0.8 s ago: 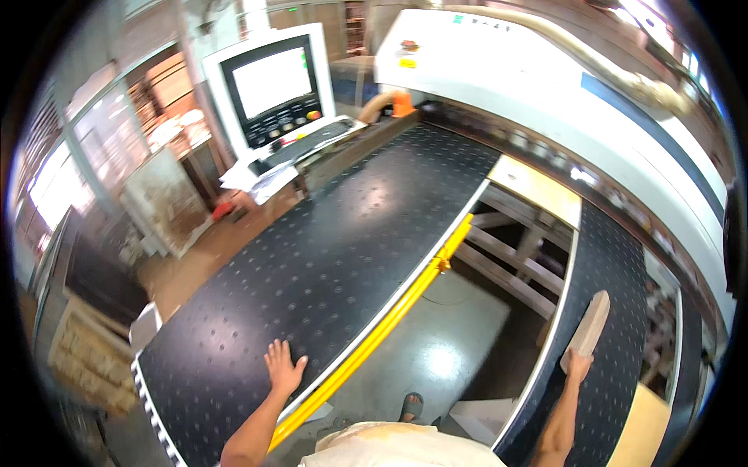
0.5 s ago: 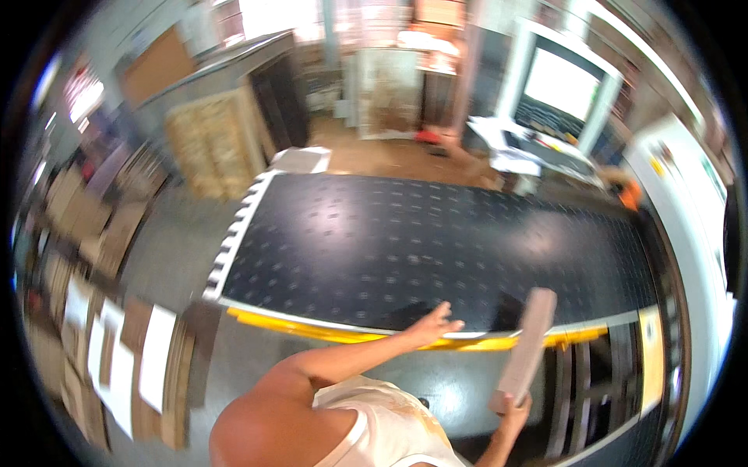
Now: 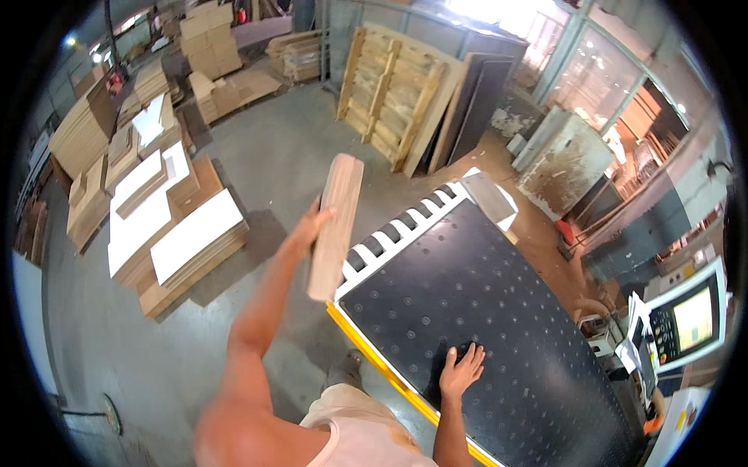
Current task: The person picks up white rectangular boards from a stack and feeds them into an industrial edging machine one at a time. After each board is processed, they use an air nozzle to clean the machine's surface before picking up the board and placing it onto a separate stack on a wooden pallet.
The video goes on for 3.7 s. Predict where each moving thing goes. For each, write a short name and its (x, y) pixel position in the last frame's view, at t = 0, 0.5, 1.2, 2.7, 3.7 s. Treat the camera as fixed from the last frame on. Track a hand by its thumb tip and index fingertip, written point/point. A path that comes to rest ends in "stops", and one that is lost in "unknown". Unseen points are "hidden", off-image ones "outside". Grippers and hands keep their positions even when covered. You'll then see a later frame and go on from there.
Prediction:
narrow wooden offcut strips: (335, 228) (371, 232) hidden hidden hidden
left hand: (336, 212)/(326, 204) (365, 234)/(361, 239) (489, 386)/(503, 367) outside/(586, 466) (552, 450)/(564, 436)
right hand: (453, 350)/(477, 344) (448, 356)/(470, 349) outside outside unknown

